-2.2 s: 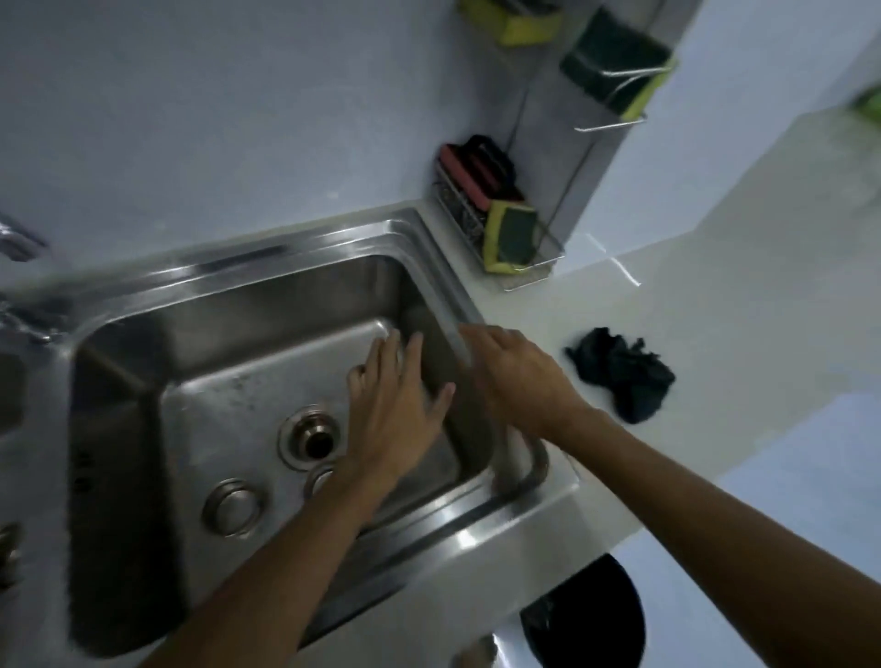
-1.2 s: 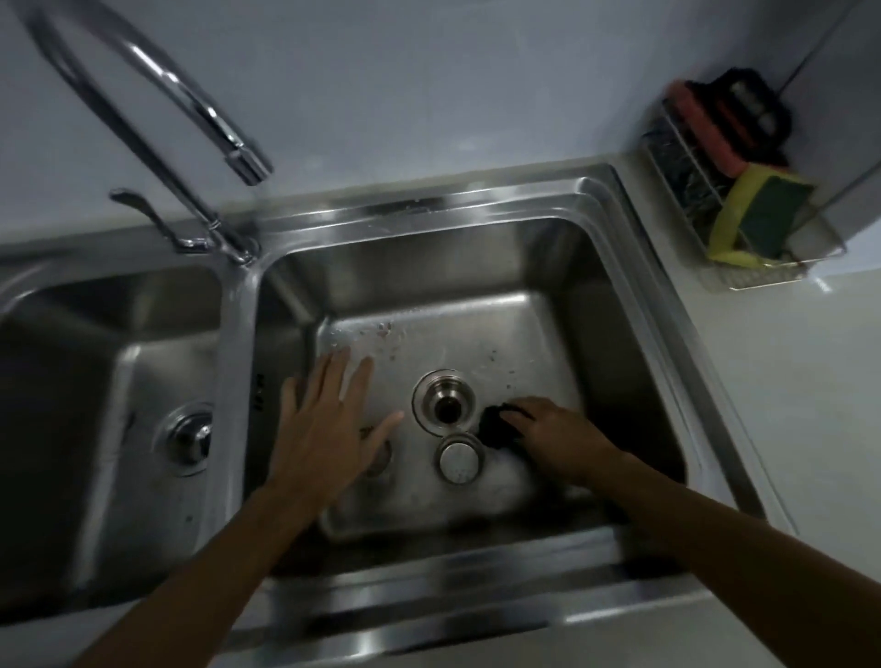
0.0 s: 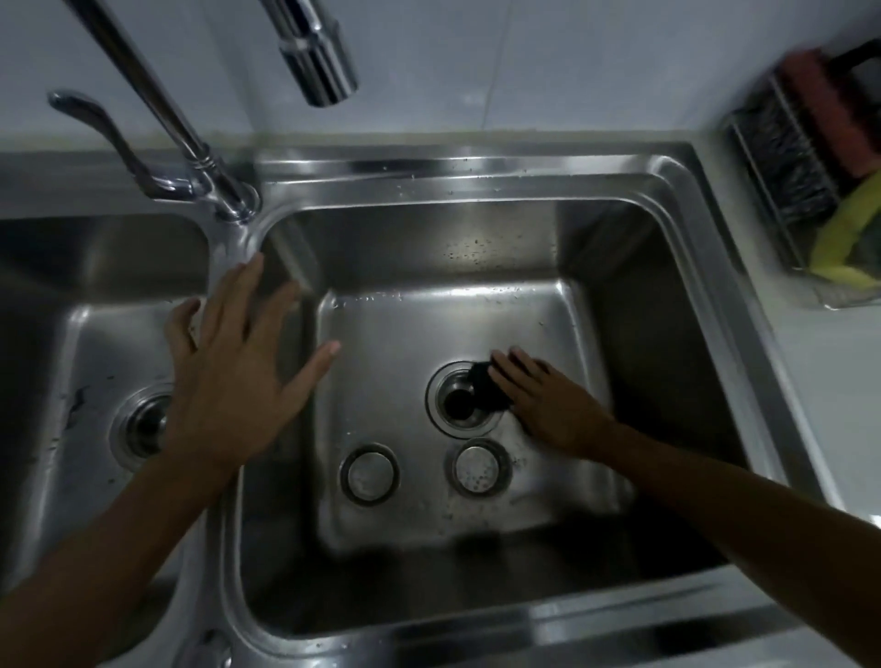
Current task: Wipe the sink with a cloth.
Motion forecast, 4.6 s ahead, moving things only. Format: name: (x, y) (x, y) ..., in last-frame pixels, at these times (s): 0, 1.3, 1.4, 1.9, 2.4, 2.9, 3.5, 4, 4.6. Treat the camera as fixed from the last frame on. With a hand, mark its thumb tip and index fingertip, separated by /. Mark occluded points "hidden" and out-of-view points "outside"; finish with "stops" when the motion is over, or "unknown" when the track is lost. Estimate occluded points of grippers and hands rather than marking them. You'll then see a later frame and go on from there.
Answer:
black cloth: (487, 386) (392, 339) (434, 319) (532, 440) (248, 646) outside (27, 330) (156, 311) (87, 341)
left hand: (326, 342)/(283, 285) (334, 346)/(290, 286) (334, 348)/(291, 287) (352, 379)/(311, 301) (250, 571)/(238, 459) outside outside outside outside
right hand: (514, 405)/(496, 362) (418, 350)/(405, 314) (462, 336)/(455, 301) (548, 481)/(547, 425) (283, 609)/(294, 601) outside/(9, 621) (66, 371)/(84, 321) (170, 360)/(167, 312) (126, 387)/(108, 343)

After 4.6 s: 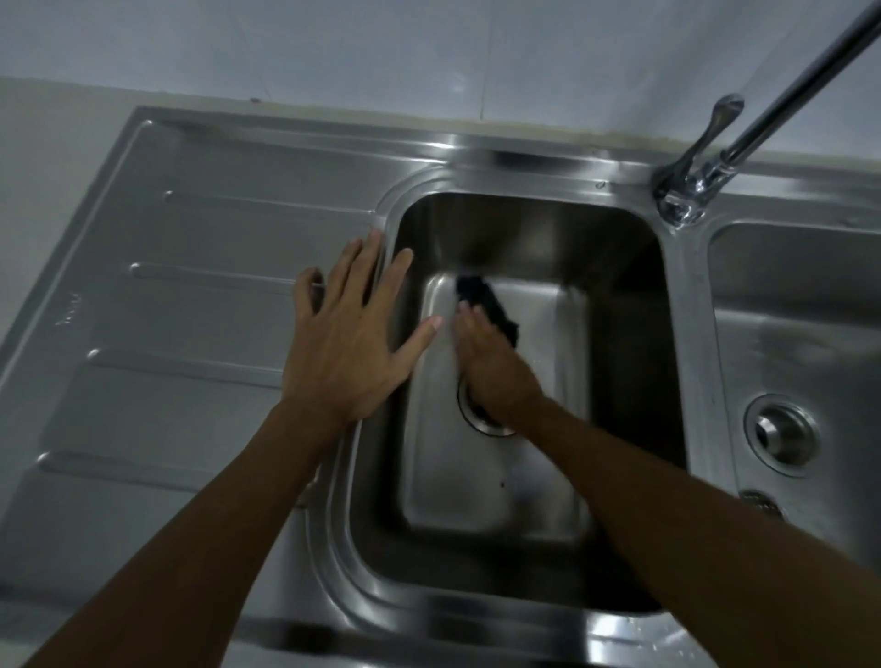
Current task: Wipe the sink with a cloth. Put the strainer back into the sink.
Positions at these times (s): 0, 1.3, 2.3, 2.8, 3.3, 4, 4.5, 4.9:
black cloth: (486, 309) (490, 554) outside outside outside hidden hidden hidden
round metal sink strainer: (760, 505) (760, 505) (760, 505) (760, 505) (760, 505) (786, 465) (789, 437) (782, 432)
left hand: (433, 314)/(399, 248) (434, 348)/(388, 273) outside outside outside (797, 491)/(784, 422) (796, 472)/(765, 392) (713, 479)/(693, 414)
right hand: (478, 353)/(471, 312) (494, 531)/(479, 526) outside outside outside (813, 501)/(799, 428) (814, 474)/(805, 388) (740, 524)/(708, 433)

